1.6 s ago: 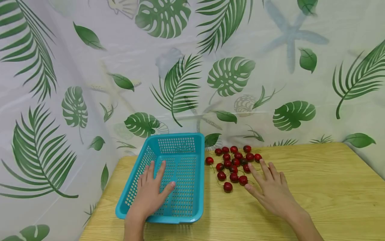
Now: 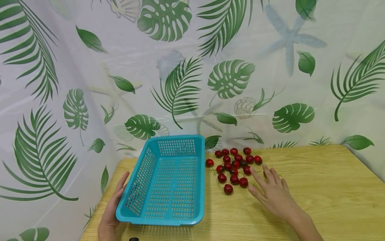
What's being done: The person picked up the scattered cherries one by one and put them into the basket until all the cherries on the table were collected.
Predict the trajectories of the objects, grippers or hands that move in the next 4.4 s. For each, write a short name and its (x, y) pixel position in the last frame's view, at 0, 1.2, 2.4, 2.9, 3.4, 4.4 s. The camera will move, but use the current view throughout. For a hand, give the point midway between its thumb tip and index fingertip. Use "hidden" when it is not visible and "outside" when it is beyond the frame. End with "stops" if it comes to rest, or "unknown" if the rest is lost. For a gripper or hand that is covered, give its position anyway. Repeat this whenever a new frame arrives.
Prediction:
red cherry: hidden (268, 174) (268, 173) (260, 167) (207, 177) (170, 208)
right hand: (251, 173) (270, 169) (282, 181) (273, 177) (224, 179) (194, 196)

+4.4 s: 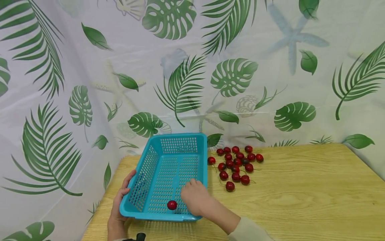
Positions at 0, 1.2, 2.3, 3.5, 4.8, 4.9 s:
red cherry: (172, 205) (181, 212) stops
right hand: (197, 193) (190, 193) (237, 162) (254, 181) (250, 181) (250, 181)

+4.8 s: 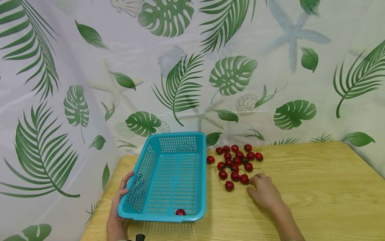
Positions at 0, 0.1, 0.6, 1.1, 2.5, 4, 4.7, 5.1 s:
red cherry: (244, 179) (244, 179) (244, 177) (242, 178) (216, 170) (195, 201) (192, 203) (176, 194)
right hand: (250, 180) (250, 180) (249, 180) (248, 179) (227, 172) (200, 198) stops

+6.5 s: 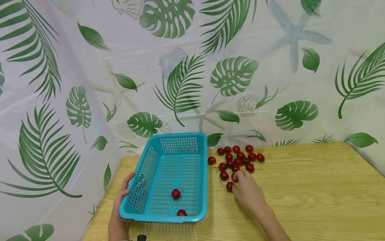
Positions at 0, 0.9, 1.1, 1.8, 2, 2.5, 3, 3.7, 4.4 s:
right hand: (236, 179) (238, 185) (238, 184) (240, 175) (235, 168) (234, 171) (235, 172) (236, 173) (234, 169)

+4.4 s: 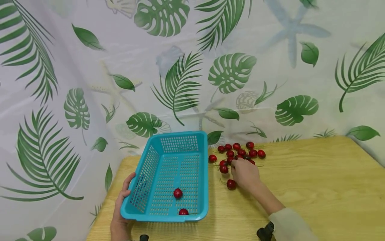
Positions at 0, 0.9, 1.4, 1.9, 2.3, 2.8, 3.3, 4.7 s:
red cherry: (224, 168) (212, 161) (183, 175) (177, 193) stops
right hand: (235, 166) (222, 161) (197, 171) (192, 185) (195, 187) (195, 191) (199, 190) (198, 188)

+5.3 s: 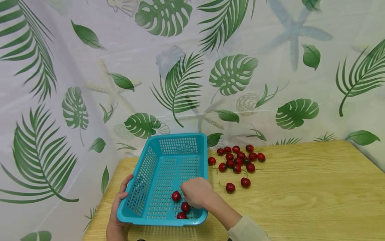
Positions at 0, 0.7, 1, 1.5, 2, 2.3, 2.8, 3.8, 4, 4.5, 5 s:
red cherry: (245, 182) (245, 182) (245, 182) (245, 182) (245, 182) (245, 182) (243, 183) hidden hidden (207, 178) (183, 202)
right hand: (194, 189) (186, 178) (197, 167) (223, 163) (247, 168) (247, 173) (250, 178) (245, 170) (240, 167) (219, 173) (198, 190)

